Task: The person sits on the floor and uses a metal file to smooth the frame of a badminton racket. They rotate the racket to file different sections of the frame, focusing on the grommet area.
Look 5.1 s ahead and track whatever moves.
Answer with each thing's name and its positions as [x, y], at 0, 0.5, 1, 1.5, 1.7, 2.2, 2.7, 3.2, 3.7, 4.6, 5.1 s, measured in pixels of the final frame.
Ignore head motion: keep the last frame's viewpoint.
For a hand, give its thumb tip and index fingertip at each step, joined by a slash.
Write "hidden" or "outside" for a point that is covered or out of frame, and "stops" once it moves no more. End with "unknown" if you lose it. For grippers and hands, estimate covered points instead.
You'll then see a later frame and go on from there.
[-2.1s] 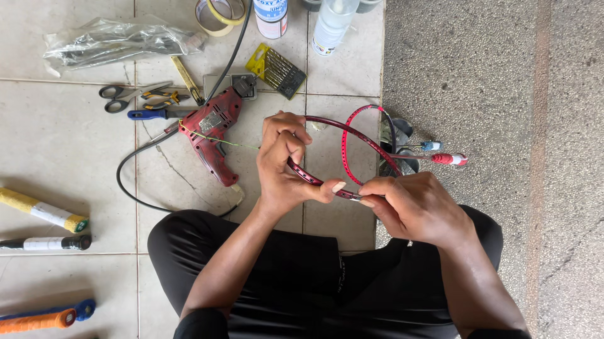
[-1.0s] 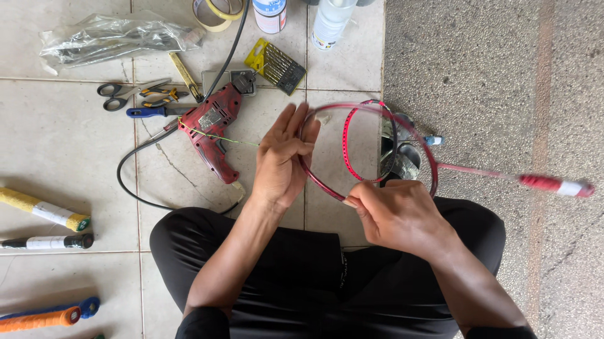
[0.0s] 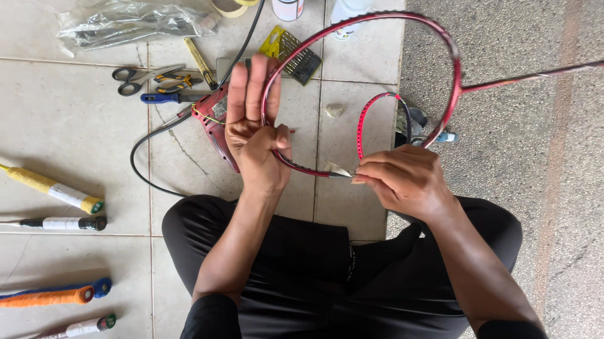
dark red badminton racket with red grip: [457, 90] [448, 159] [477, 212] [470, 209] [466, 211] [466, 156] [392, 6] [398, 25] [413, 50] [405, 44] [478, 31]
small piece of masking tape: [340, 170] [353, 159] [365, 149] [360, 155] [356, 155] [387, 132] [338, 116] [314, 115] hidden hidden hidden
left hand: [283, 134]/[242, 72] [326, 172]/[333, 173] [362, 264]/[322, 225] [360, 260]/[325, 232] [369, 280]/[333, 245] [343, 191]/[316, 183] [242, 111]/[243, 136] [232, 100]/[233, 130] [246, 95]/[248, 128] [242, 95]/[253, 126] [423, 50]/[388, 71]
right hand: [351, 175]/[361, 173] [361, 149]/[367, 154] [379, 135]/[379, 141] [361, 145]/[359, 150] [366, 140]/[363, 149] [407, 130]/[401, 114] [349, 120]/[345, 114] [319, 120]/[321, 119] [348, 137]/[347, 156] [443, 109]/[429, 93] [519, 42]/[499, 37]

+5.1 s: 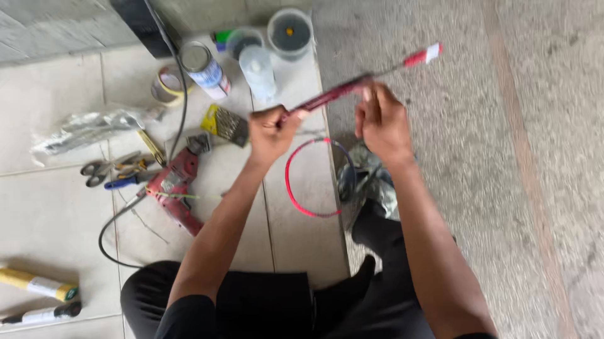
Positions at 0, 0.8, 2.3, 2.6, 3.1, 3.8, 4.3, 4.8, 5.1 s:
dark red badminton racket with red grip: [366, 80] [353, 94] [349, 107] stops
metal file with blue handle: [138, 178] [138, 178] [149, 182] [147, 189] [145, 189] [58, 206] [222, 149] [327, 146] [364, 161]
left hand: [305, 111]/[284, 131] [309, 103]/[303, 97] [150, 190]/[132, 183] [136, 200]/[135, 192] [143, 198]/[139, 189] [39, 229]/[32, 223] [199, 178]/[188, 181] [279, 180]/[289, 171] [286, 167]/[291, 157]
right hand: [370, 93]/[360, 90] [382, 75]/[372, 79] [236, 170]/[237, 158] [240, 166]/[216, 150] [248, 179]/[227, 175] [246, 181]/[240, 175] [216, 175]/[211, 149] [328, 161]/[315, 175] [372, 176]/[357, 204]

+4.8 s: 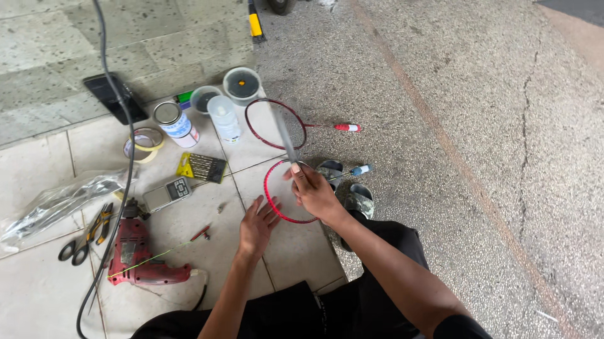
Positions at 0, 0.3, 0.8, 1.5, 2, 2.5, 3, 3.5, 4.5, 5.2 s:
pink and purple badminton racket with blue grip: [326, 181] [319, 183] [339, 170] [347, 169] [356, 178] [365, 168] [353, 156] [353, 161] stops
metal file with blue handle: [290, 151] [321, 157] [350, 174] [325, 181] [338, 162] [356, 206] [321, 179] [309, 191] stops
left hand: [255, 202]/[262, 196] [258, 190]/[261, 182] [270, 174]/[276, 188] [255, 181]/[264, 178] [289, 199]/[281, 219] [294, 191]/[280, 212] [285, 183]/[275, 204] [290, 188]/[278, 206] [290, 186]/[276, 203] [295, 191]/[279, 205]
right hand: [294, 164]/[286, 180] [331, 168]/[326, 196] [350, 190]/[360, 203] [321, 207]/[335, 209] [328, 176]/[343, 179] [364, 228]/[371, 238] [338, 205]/[332, 193] [328, 219]/[317, 207] [323, 219]/[312, 203] [324, 223]/[315, 206]

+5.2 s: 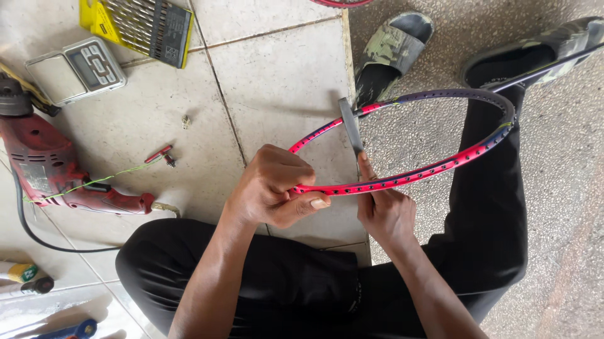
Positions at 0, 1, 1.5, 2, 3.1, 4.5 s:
pink and purple badminton racket with blue grip: [489, 92] [489, 82] [497, 82] [500, 83] [495, 92] [488, 87]
metal file with blue handle: [354, 137] [353, 130] [355, 110] [358, 126] [355, 139] [356, 138]
left hand: [329, 195]/[288, 199] [332, 199]/[284, 203] [327, 183]/[283, 193] [322, 178]/[281, 189] [325, 182]/[288, 194] [328, 189]/[288, 208]
right hand: [367, 184]/[361, 156] [367, 178]/[359, 148] [365, 157]/[360, 127] [372, 175]/[366, 145] [368, 183]/[359, 158] [370, 184]/[361, 157]

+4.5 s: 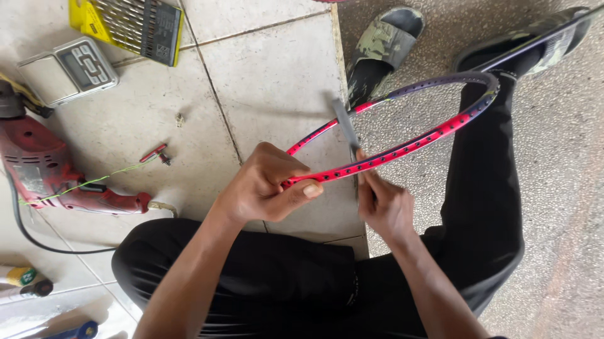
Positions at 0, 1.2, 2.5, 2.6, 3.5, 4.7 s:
pink and purple badminton racket with blue grip: [474, 73] [458, 137] [455, 141] [456, 140] [460, 131] [479, 58]
metal file with blue handle: [349, 132] [348, 107] [350, 113] [349, 108] [350, 130] [345, 97]
left hand: [321, 181]/[283, 201] [340, 253]/[292, 233] [336, 244]/[297, 234] [337, 247]/[297, 236] [339, 253]/[292, 233] [298, 153]/[258, 176]
right hand: [365, 177]/[354, 150] [365, 155]/[357, 124] [373, 159]/[361, 131] [367, 158]/[358, 129] [368, 175]/[358, 147] [361, 149]/[356, 124]

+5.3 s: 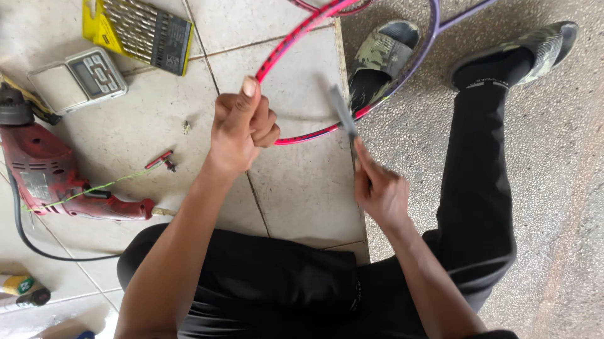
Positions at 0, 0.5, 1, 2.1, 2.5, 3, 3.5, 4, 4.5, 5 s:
pink and purple badminton racket with blue grip: [436, 30] [415, 13] [429, 24] [449, 42] [464, 59] [461, 60] [457, 56] [428, 24] [416, 15] [454, 49]
metal file with blue handle: [346, 121] [349, 126] [347, 126] [346, 112] [347, 118] [353, 140] [351, 113] [350, 140] [350, 113] [347, 138]
left hand: [250, 77]/[246, 128] [232, 58]/[233, 109] [245, 68]/[238, 118] [267, 108]/[261, 151] [279, 127]/[265, 167] [269, 113]/[260, 151] [271, 110]/[258, 151] [237, 67]/[245, 121] [235, 63]/[245, 119] [268, 121]/[265, 162]
right hand: [364, 165]/[355, 137] [361, 172]/[360, 149] [364, 170]/[360, 149] [364, 155]/[356, 128] [362, 163]/[356, 136] [369, 183]/[362, 157] [368, 160]/[362, 131] [365, 181]/[358, 157] [368, 156]/[361, 131] [365, 184]/[357, 157]

